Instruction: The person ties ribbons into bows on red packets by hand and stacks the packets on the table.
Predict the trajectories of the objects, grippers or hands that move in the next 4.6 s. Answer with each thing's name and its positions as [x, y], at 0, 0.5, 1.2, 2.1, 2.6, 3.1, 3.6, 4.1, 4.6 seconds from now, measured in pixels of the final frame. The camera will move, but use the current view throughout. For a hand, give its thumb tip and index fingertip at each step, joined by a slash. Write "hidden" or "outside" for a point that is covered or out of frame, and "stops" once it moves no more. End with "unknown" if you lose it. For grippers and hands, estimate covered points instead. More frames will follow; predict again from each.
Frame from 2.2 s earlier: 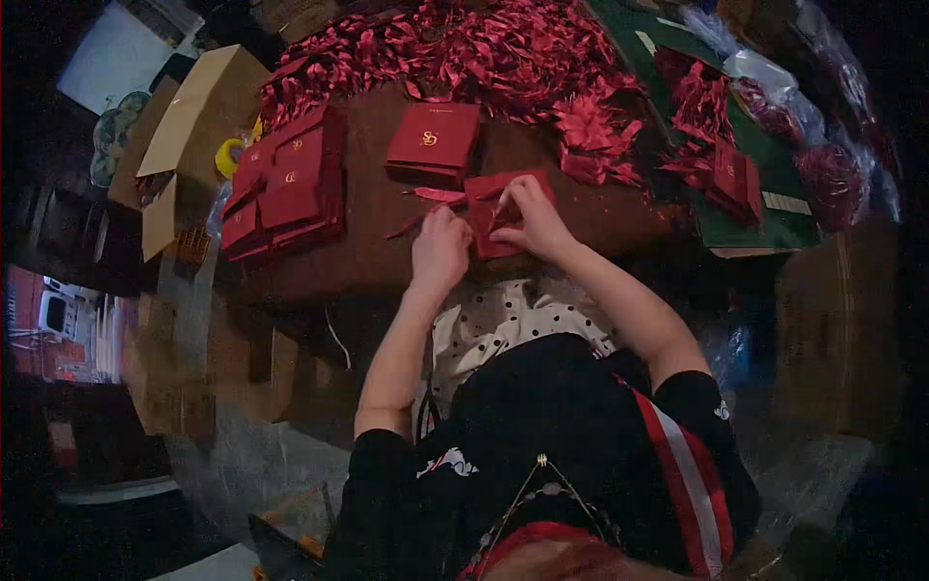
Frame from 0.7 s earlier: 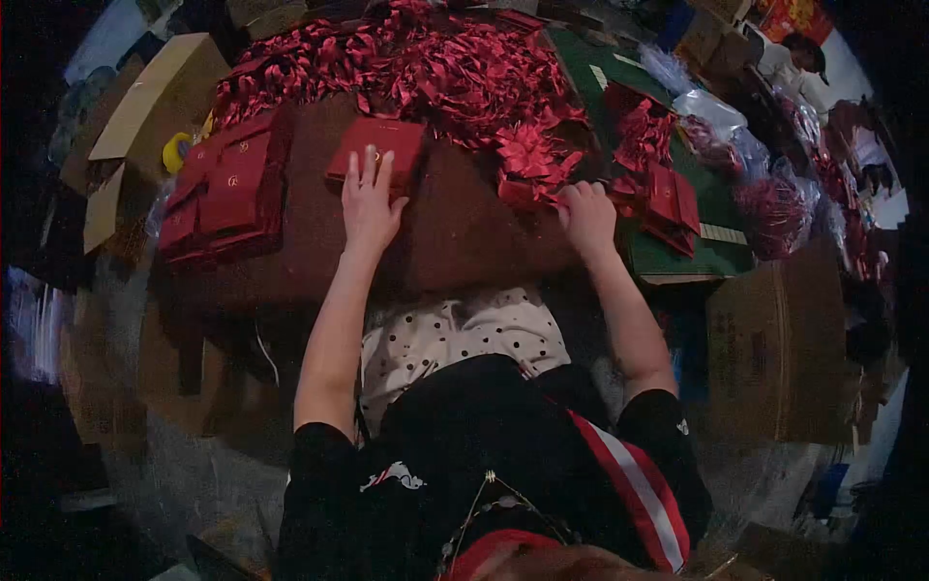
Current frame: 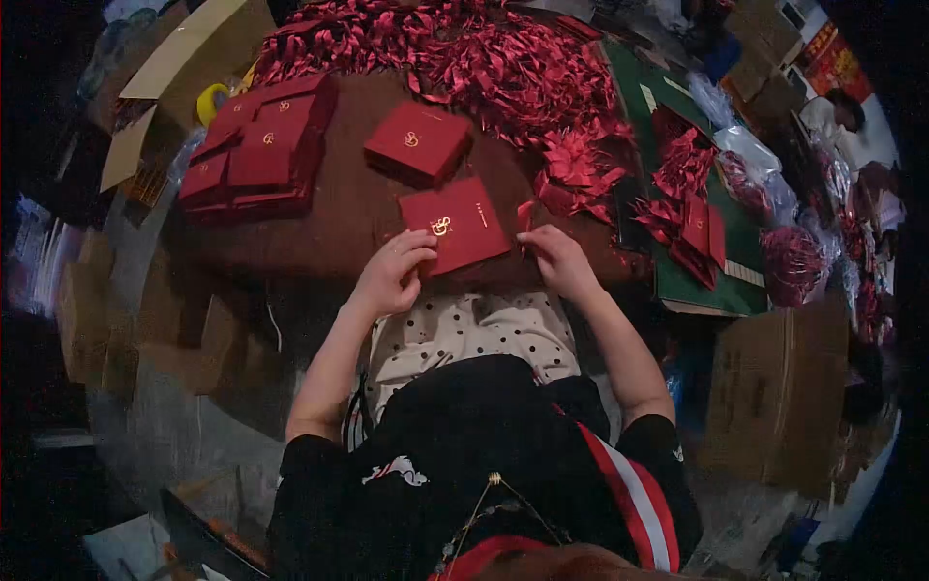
red packet with gold logo: [454, 224] [468, 237] [469, 235] [484, 246] [491, 246] [485, 244] [481, 232] [467, 225] [472, 219]
red satin ribbon: [524, 216] [532, 202] [516, 190] [477, 220] [470, 214] [461, 214] [459, 203] [434, 200] [432, 198]
left hand: [416, 270]/[433, 254] [452, 250]/[429, 217] [454, 239]/[441, 204] [447, 221]/[452, 210] [401, 224]/[395, 185] [468, 273]/[461, 251] [465, 259]/[449, 229] [456, 249]/[425, 232] [453, 254]/[425, 235]
right hand: [539, 253]/[524, 240] [511, 229]/[515, 220] [463, 219]/[468, 211] [481, 241]/[490, 216] [487, 247]/[498, 233] [547, 167]/[563, 170] [511, 171]/[511, 163] [478, 225]/[470, 208] [455, 245]/[460, 235]

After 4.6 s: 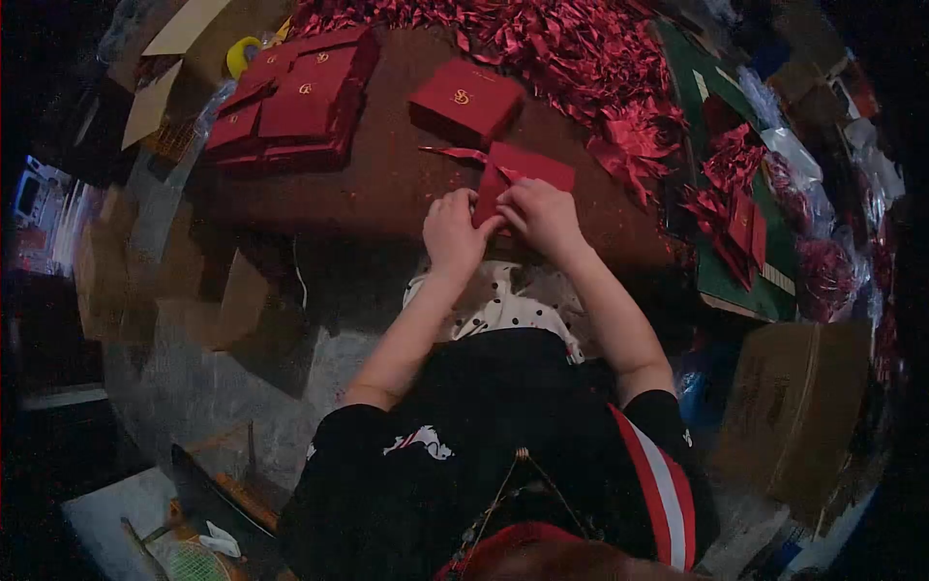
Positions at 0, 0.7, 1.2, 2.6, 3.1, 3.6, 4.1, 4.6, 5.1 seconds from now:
red packet with gold logo: [523, 186] [522, 190] [519, 192] [517, 191] [520, 190] [530, 201] [536, 202] [535, 220] [433, 249]
red satin ribbon: [480, 160] [483, 163] [470, 164] [451, 164] [446, 172] [462, 173] [466, 161] [463, 186] [463, 186]
left hand: [499, 220]/[470, 197] [487, 223]/[481, 201] [484, 220]/[472, 203] [478, 218]/[468, 204] [468, 225]/[473, 210] [484, 220]/[482, 215] [456, 222]/[466, 179] [485, 259]/[508, 238] [591, 333]/outside
right hand: [502, 211]/[507, 201] [495, 206]/[501, 202] [490, 210]/[496, 204] [486, 215]/[488, 210] [490, 216]/[487, 206] [507, 229]/[523, 176] [521, 223]/[541, 174] [661, 217]/[644, 205] [619, 158]/[624, 153]

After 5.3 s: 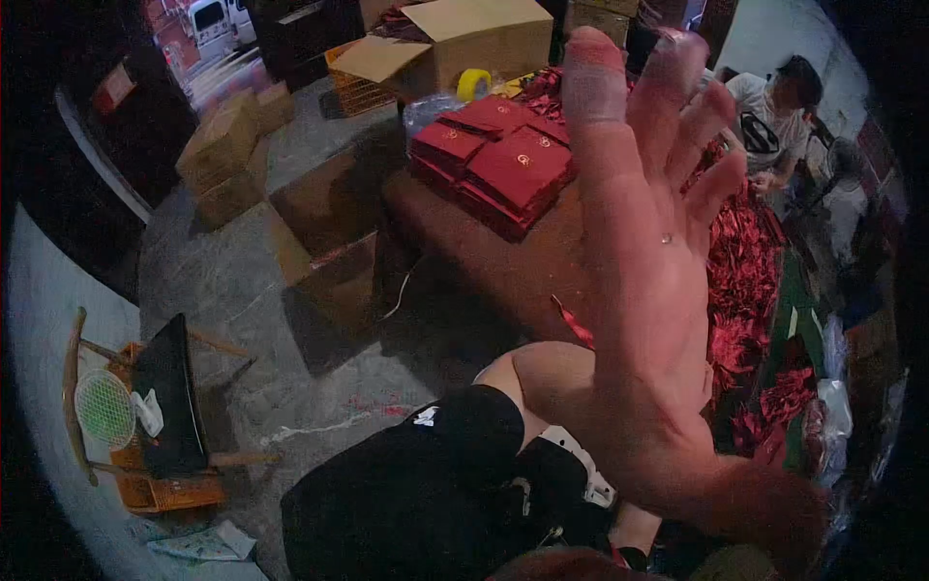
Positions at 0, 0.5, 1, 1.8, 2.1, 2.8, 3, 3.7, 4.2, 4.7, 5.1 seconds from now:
red packet with gold logo: hidden hidden hidden [652, 372] [637, 369] [642, 358] [636, 375] [624, 386] [622, 374] [631, 382] [638, 372]
red satin ribbon: hidden hidden hidden [729, 358] [800, 319] [854, 424] [764, 478] [629, 408] [629, 345] [624, 346] [612, 336]
left hand: [665, 422]/[666, 244] [660, 419]/[657, 252] [654, 420]/[647, 256] [621, 387]/[645, 340] [583, 371]/[617, 366] [624, 330]/[634, 319] [656, 331]/[655, 320] [612, 369]/[610, 341] [615, 360]/[615, 332] [614, 366]/[622, 334] [609, 368]/[621, 335]
right hand: [681, 349]/[685, 348] [681, 365]/[683, 366] [684, 373]/[686, 375] [745, 332]/[746, 330] [842, 302]/[844, 296] unknown

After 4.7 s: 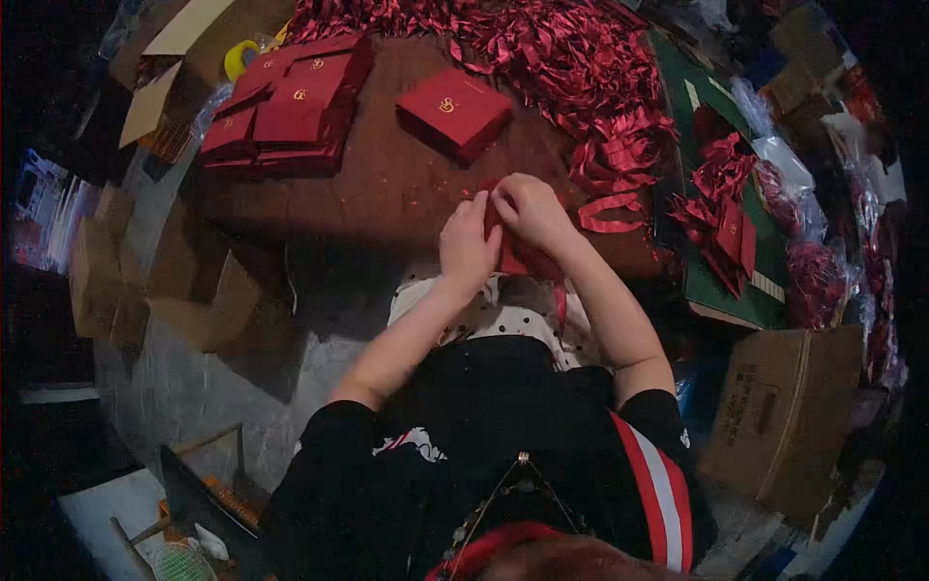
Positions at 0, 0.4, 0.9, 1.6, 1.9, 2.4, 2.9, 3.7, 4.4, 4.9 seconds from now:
red packet with gold logo: [523, 235] [527, 220] [517, 233] [512, 230] [514, 231] [504, 208] [511, 205] [516, 204] [507, 206] [507, 201]
red satin ribbon: [492, 203] [476, 200] [486, 197] [485, 194] [486, 194] [453, 173] [500, 192] [468, 178] [462, 178] [459, 183]
left hand: [495, 228]/[483, 193] [493, 232]/[484, 193] [471, 209]/[473, 192] [472, 201]/[466, 195] [473, 200]/[467, 193] [428, 174]/[408, 149] [486, 229]/[459, 200] [468, 225]/[460, 211] [461, 221]/[458, 209] [460, 228]/[453, 215]
right hand: [498, 200]/[502, 196] [492, 198]/[497, 196] [494, 202]/[505, 184] [496, 226]/[499, 193] [495, 227]/[499, 192] [490, 196]/[497, 169] [574, 269]/[550, 261] [484, 223]/[489, 214] [468, 227]/[475, 220] [471, 225]/[477, 218]

